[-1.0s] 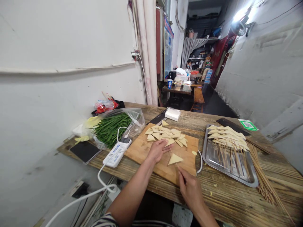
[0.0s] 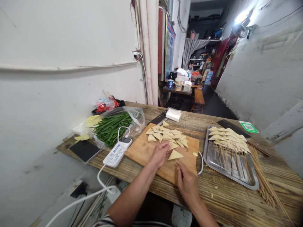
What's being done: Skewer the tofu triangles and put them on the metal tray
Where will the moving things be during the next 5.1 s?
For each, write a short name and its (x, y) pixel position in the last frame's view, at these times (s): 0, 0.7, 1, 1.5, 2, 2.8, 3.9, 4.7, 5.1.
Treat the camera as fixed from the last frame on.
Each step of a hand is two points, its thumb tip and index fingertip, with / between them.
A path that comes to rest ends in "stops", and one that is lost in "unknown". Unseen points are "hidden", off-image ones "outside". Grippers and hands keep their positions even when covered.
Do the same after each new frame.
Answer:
bamboo skewer with tofu: (175, 156) (180, 156) (181, 157) (185, 166) (182, 171) (182, 171) (180, 168) (179, 163) (216, 159)
tofu triangle: (173, 146) (178, 148) (178, 148) (180, 156) (177, 161) (178, 161) (176, 158) (176, 155) (213, 151)
tofu triangle: hidden hidden hidden (172, 149) (171, 146) (172, 146) (174, 149) (173, 147) (209, 142)
left hand: (173, 145)/(174, 145) (159, 141)/(162, 133) (159, 140)/(161, 130) (174, 146)/(175, 144) (171, 144)/(172, 144) (172, 144)/(172, 144) (175, 146)/(176, 148) (173, 143)/(176, 146) (172, 146)/(173, 145)
right hand: (181, 169)/(177, 162) (186, 169)/(181, 163) (186, 170)/(181, 163) (193, 185)/(188, 175) (190, 189)/(186, 180) (190, 189)/(185, 179) (188, 184)/(182, 176) (187, 180)/(182, 172) (225, 183)/(221, 171)

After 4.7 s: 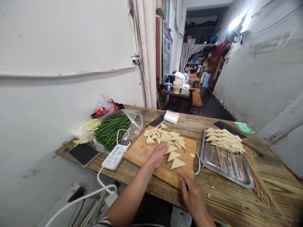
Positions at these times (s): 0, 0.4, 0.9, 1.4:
bamboo skewer with tofu: (177, 164) (212, 159) (229, 140) hidden
tofu triangle: (173, 156) (208, 151) hidden hidden
tofu triangle: (171, 149) (205, 143) hidden hidden
right hand: (184, 181)/(179, 173) (220, 182)/(216, 171) (229, 146)/(229, 148) (216, 144)/(218, 144)

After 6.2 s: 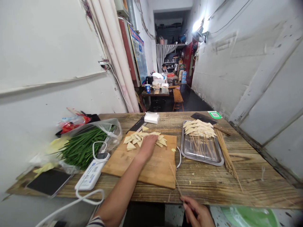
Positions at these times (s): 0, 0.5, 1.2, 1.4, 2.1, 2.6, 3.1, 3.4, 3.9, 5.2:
bamboo skewer: (177, 182) (177, 180) (162, 170) (160, 173) (161, 172) (162, 170) (162, 170) (161, 171) (161, 170) (148, 167)
tofu triangle: hidden (148, 141) (151, 152) (152, 153) (153, 151) (153, 151) (154, 151) (155, 152) (155, 154) (147, 146)
right hand: (184, 205)/(179, 199) (185, 203)/(180, 197) (168, 185)/(165, 181) (166, 186)/(163, 181) (169, 189)/(165, 182) (169, 189)/(166, 182) (169, 189)/(165, 181) (168, 189)/(165, 182) (167, 188)/(163, 181) (180, 156)/(178, 155)

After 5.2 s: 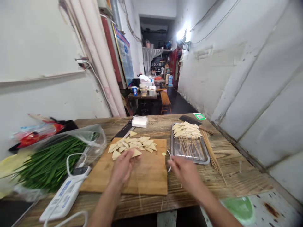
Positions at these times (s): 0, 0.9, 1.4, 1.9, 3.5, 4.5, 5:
bamboo skewer: (138, 177) (130, 178) hidden hidden hidden hidden hidden
tofu triangle: (136, 153) (130, 150) hidden hidden hidden hidden hidden
bunch of tofu skewers: (188, 132) hidden hidden (192, 124) (200, 151) (202, 159) (194, 149)
left hand: (136, 150)/(138, 149) (131, 151)/(128, 145) (146, 155)/(143, 140) (178, 157)/(177, 150) (182, 143)/(180, 146) (202, 150)/(203, 150) (198, 142)/(197, 141)

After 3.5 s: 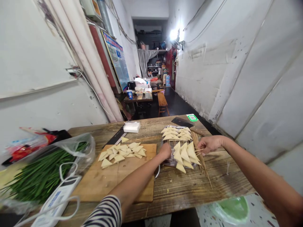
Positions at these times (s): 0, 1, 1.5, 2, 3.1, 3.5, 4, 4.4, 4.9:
bunch of tofu skewers: (186, 155) (187, 163) (183, 152) stops
left hand: (171, 147)/(170, 150) (183, 156)/(187, 155) (184, 146)/(184, 145) (180, 145)/(178, 144) (184, 150)/(179, 140) (180, 149)/(178, 141) (148, 186)/(153, 182) (137, 193)/(141, 193) (109, 175)/(114, 170)
right hand: (204, 156)/(203, 155) (200, 151)/(195, 149) (173, 124)/(173, 124) (186, 134)/(180, 130) (200, 149)/(204, 151) (199, 153)/(201, 156) (197, 171)/(196, 170) (202, 163)/(204, 165) (116, 188)/(121, 186)

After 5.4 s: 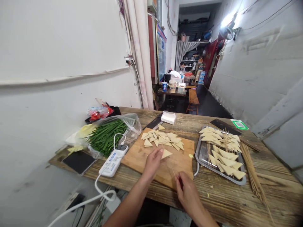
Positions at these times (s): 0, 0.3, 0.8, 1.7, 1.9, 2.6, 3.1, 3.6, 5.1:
tofu triangle: (166, 154) (169, 158) (173, 161) (173, 163) (174, 164) stops
tofu triangle: (148, 144) (148, 144) (148, 144) (152, 145) (161, 148) (157, 147) (157, 148) (159, 149) (164, 150)
left hand: (162, 150)/(164, 149) (166, 155)/(167, 156) (171, 158)/(172, 160) (156, 147)/(154, 141) (162, 149)/(161, 146) (156, 145)/(157, 146) (157, 145)/(158, 146) (159, 146)/(160, 147) (164, 146)/(165, 148)
right hand: (177, 176)/(176, 182) (179, 184)/(174, 178) (177, 177)/(173, 172) (179, 176)/(174, 172) (179, 178)/(174, 173) (176, 178)/(172, 175) (176, 178)/(172, 174) (176, 176)/(171, 174) (176, 175)/(172, 173)

